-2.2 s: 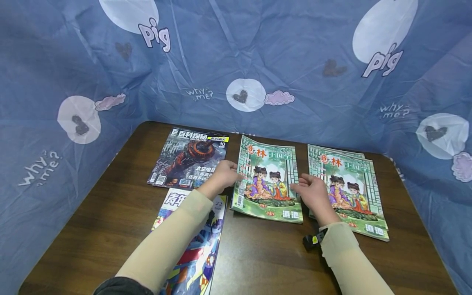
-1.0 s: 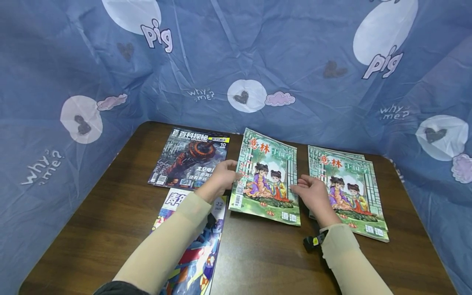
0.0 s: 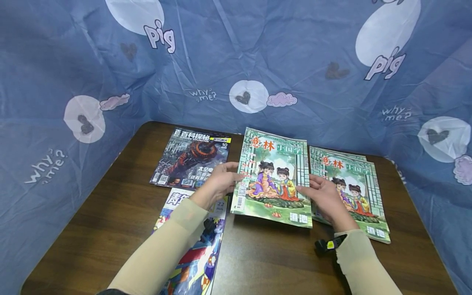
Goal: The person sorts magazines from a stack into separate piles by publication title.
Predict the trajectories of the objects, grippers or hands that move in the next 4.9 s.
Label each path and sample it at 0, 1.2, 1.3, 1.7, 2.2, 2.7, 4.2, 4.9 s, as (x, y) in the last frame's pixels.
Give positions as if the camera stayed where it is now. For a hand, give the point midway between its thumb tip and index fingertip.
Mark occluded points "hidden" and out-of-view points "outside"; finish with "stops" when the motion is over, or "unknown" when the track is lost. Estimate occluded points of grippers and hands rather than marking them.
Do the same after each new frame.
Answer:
green magazine with two cartoon girls: (274, 178) (292, 182) (294, 182) (300, 183) (307, 185) (317, 188) (353, 195) (355, 198)
left hand: (241, 169) (257, 171) (259, 171) (265, 172) (272, 173) (280, 176) (310, 185) (313, 186)
right hand: (297, 178) (315, 180) (317, 181) (321, 182) (329, 184) (338, 187) (370, 197) (374, 198)

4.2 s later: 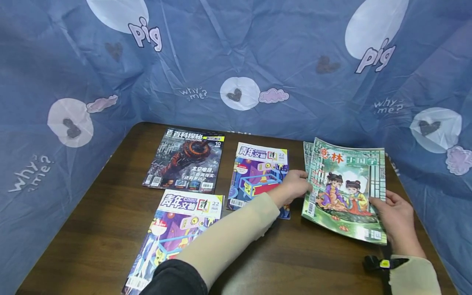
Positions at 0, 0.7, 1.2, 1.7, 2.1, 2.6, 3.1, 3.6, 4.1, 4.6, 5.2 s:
left hand: (305, 181) (307, 182) (305, 187) (303, 187) (302, 188) (297, 186) (294, 175) (278, 170) (254, 165) (237, 166) (231, 166)
right hand: (364, 191) (368, 192) (368, 192) (369, 194) (371, 194) (379, 193) (374, 187) (357, 180) (333, 176) (309, 175) (298, 178)

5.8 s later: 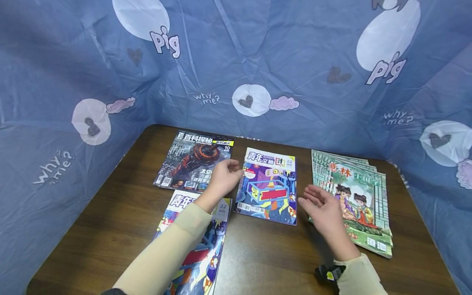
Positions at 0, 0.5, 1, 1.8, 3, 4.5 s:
left hand: (239, 166) (241, 161) (241, 160) (242, 157) (244, 154) (251, 158)
right hand: (298, 189) (294, 192) (293, 195) (292, 198) stops

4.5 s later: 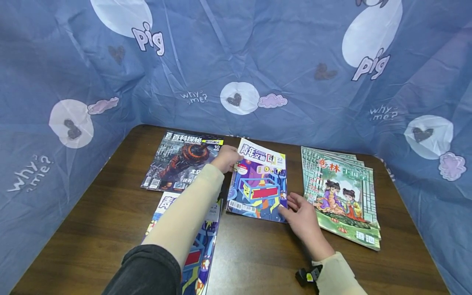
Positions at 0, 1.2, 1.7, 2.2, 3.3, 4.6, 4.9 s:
purple illustrated magazine: (259, 181) (255, 181) (246, 185) (238, 192) (215, 216) (197, 243) (194, 246)
left hand: (241, 157) (236, 153) (227, 156) (216, 160) (197, 180) (181, 203) (178, 206)
right hand: (280, 197) (273, 199) (266, 205) (258, 212) (239, 238) (217, 264) (215, 267)

